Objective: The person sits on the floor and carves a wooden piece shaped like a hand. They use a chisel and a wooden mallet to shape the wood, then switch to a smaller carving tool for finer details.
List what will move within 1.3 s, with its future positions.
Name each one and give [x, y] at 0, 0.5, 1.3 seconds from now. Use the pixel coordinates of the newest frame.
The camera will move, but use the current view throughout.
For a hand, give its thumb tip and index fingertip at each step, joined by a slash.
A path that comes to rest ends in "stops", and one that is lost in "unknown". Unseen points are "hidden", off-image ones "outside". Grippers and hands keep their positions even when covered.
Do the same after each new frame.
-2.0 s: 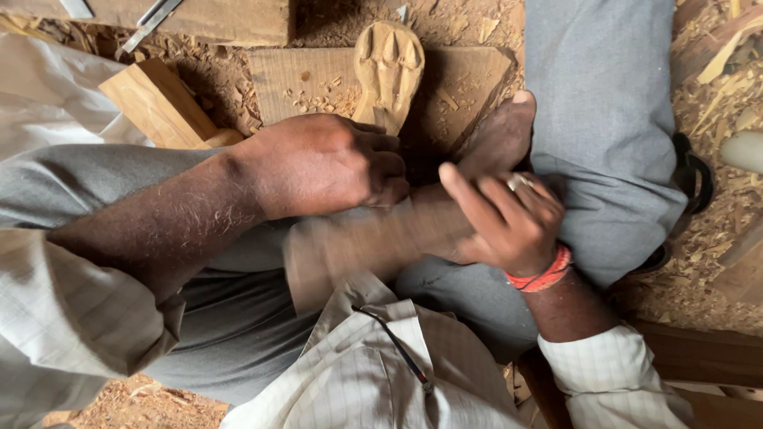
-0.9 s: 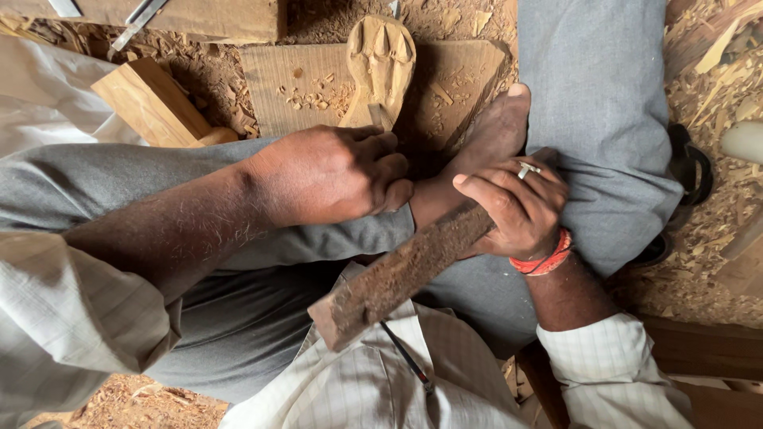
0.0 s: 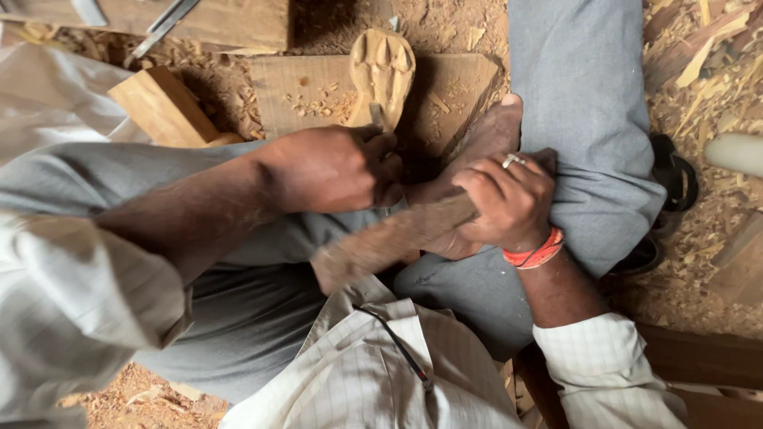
dark wooden mallet: [423, 226] [514, 36] [491, 41]
left hand: [355, 191]/[347, 183] outside outside
right hand: [444, 197]/[464, 176] [486, 104]/[501, 93] [472, 98]/[488, 88]

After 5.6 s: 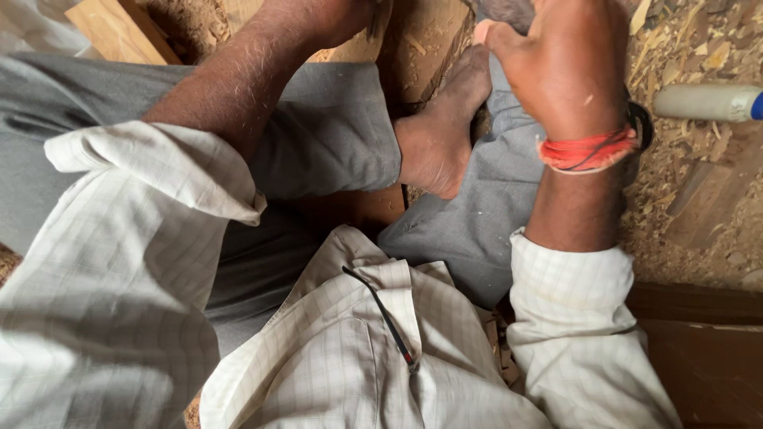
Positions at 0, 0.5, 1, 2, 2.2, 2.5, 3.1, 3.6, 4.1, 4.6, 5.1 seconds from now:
dark wooden mallet: [507, 14] [502, 43] [478, 59] [503, 74] [458, 74] [407, 56] [474, 33] [484, 48] [395, 32] [377, 90] [466, 33]
narrow steel carving chisel: hidden [422, 23] [374, 20] hidden hidden hidden [360, 5] [368, 19] [365, 15] [361, 11] [357, 6]
right hand: [480, 36]/[518, 14] [480, 60]/outside [468, 66]/[468, 36] [471, 78]/[522, 38] [441, 102]/[497, 57] [417, 110]/[454, 62] [450, 85]/[520, 38] [455, 79]/[526, 33] [423, 106]/[454, 58] [433, 123]/[450, 78] [449, 76]/[503, 29]

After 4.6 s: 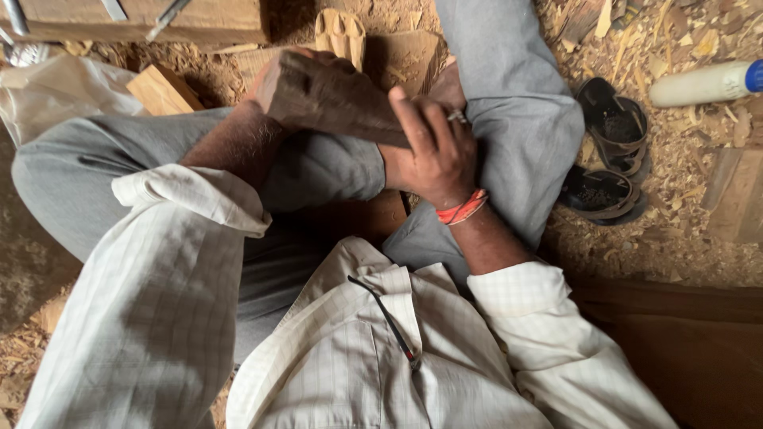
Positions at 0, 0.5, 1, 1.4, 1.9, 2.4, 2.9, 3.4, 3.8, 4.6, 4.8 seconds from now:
dark wooden mallet: [346, 105] [418, 51] [408, 57] [382, 61] [351, 92] [402, 57] [401, 57] [399, 60] [396, 68] [353, 112] [342, 125]
narrow steel carving chisel: [335, 48] [330, 45] [345, 50] [331, 39] [312, 25] [292, 10] [331, 48] [336, 46] [339, 50] hidden hidden
left hand: [340, 81]/[344, 72] [351, 45]/[341, 41] [357, 66]/[345, 56] [352, 76]/[335, 65] [348, 87]/[354, 73] [320, 32]/[313, 24] [342, 65]/[328, 57] [341, 61]/[331, 48] [339, 62]/[329, 55] [306, 75]/[303, 71] [308, 100]/[300, 94]
right hand: [402, 128]/[398, 86] [412, 87]/[447, 43] [401, 92]/[436, 49] [392, 109]/[426, 61] [384, 127]/[396, 74] [393, 104]/[427, 88] [392, 102]/[430, 83] [391, 105]/[428, 81] [390, 110]/[428, 83] [380, 125]/[396, 93] [381, 139]/[396, 105]

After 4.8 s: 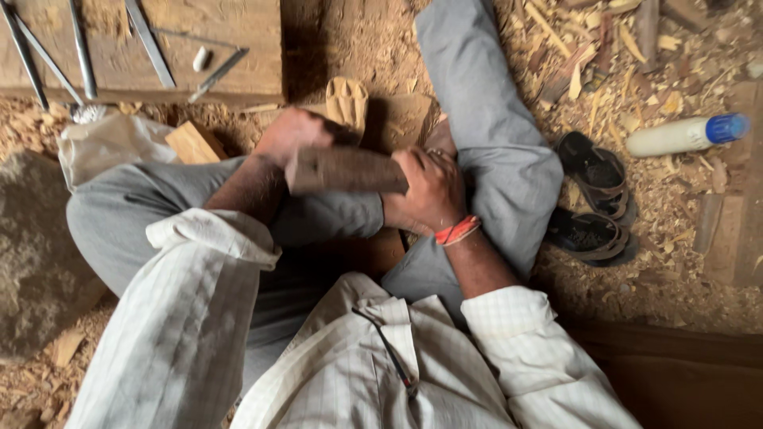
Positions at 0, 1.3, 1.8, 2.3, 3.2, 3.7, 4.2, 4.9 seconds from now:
dark wooden mallet: [352, 172] [446, 87] [347, 54] [358, 62] [431, 82] [581, 97] [509, 64] [509, 64]
narrow steel carving chisel: hidden [309, 85] [332, 89] [330, 94] [193, 66] [110, 49] [107, 48] [103, 45]
hand-shaped wooden carving: [346, 107] [346, 107] [346, 107] [346, 107] [346, 107] [346, 107] [346, 107] [331, 99]
left hand: [325, 151]/[318, 146] [329, 101]/[321, 84] [332, 103]/[325, 77] [336, 104]/[328, 77] unknown
right hand: [385, 183]/[398, 155] [423, 123]/[448, 117] [372, 89]/[373, 38] [393, 98]/[392, 55] [412, 148]/[447, 90] [544, 137]/[563, 113] [577, 104]/[583, 117] [529, 109]/[528, 103]

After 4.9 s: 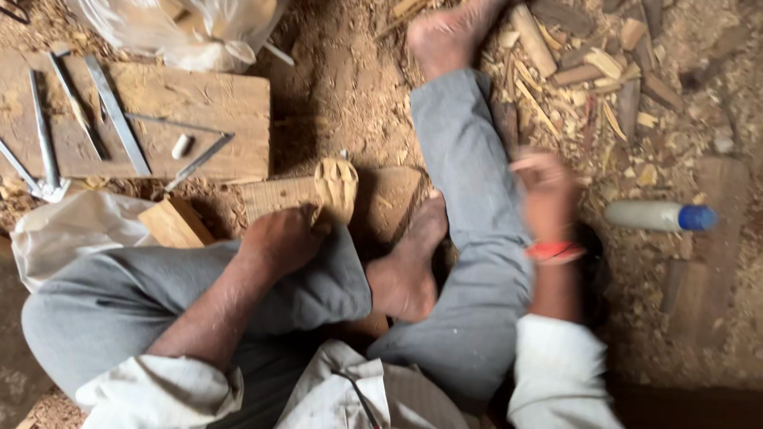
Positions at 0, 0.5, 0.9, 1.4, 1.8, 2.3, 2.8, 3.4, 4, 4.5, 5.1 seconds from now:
hand-shaped wooden carving: [335, 191] [333, 197] [332, 192] [333, 190] [328, 172] [333, 187] [334, 177] [331, 184] [332, 185] [335, 181] [339, 174]
small sandpaper piece: [525, 167] [365, 194] [361, 183] [358, 195] [353, 178] [356, 192] [372, 184] [391, 173] [395, 180] [364, 191] [357, 180]
left hand: [327, 226]/[313, 216] [322, 219]/[314, 210] [324, 219]/[318, 215] [322, 215]/[312, 212] [325, 209]/[315, 208] [334, 195]/[313, 196] [333, 196]/[314, 204] [339, 193]/[314, 202] stops
right hand: [521, 172]/[521, 166] [360, 195]/[365, 177] [358, 203]/[362, 176] [355, 201]/[358, 174] [354, 200]/[361, 176] [357, 185]/[361, 152] [361, 189]/[374, 163] [395, 192]/[393, 164] [393, 182]/[396, 178] [364, 184]/[365, 178] [357, 169]/[360, 173]

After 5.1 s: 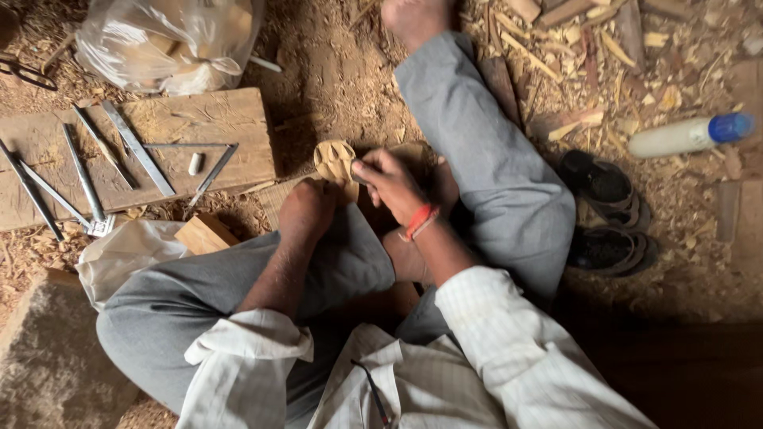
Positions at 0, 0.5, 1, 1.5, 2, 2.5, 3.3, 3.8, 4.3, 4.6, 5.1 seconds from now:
hand-shaped wooden carving: [336, 164] [323, 169] [321, 189] [332, 186] [331, 184] [328, 184] [327, 168] [323, 165] [321, 169] [321, 173] [300, 187]
small sandpaper piece: [358, 169] [383, 130] [380, 200] [347, 190] [341, 198] [340, 182] [333, 169] [331, 169] [339, 175] [342, 179] [380, 170]
left hand: [341, 182]/[327, 194] [352, 200]/[307, 188] [357, 216]/[337, 214] [334, 212]/[302, 171] [320, 203]/[299, 182] [315, 197]/[296, 168] [316, 192]/[301, 172] [318, 192]/[293, 159] [307, 189]/[288, 156] [316, 189]/[289, 161] [344, 204]/[306, 215]
right hand: [356, 159]/[360, 163] [384, 144]/[388, 143] [385, 191]/[376, 185] [351, 182]/[357, 180] [350, 213]/[346, 195] [338, 191]/[339, 171] [350, 192]/[332, 167] [337, 194]/[332, 169] [336, 187]/[336, 166] [342, 189]/[341, 169] [389, 171]/[374, 154]

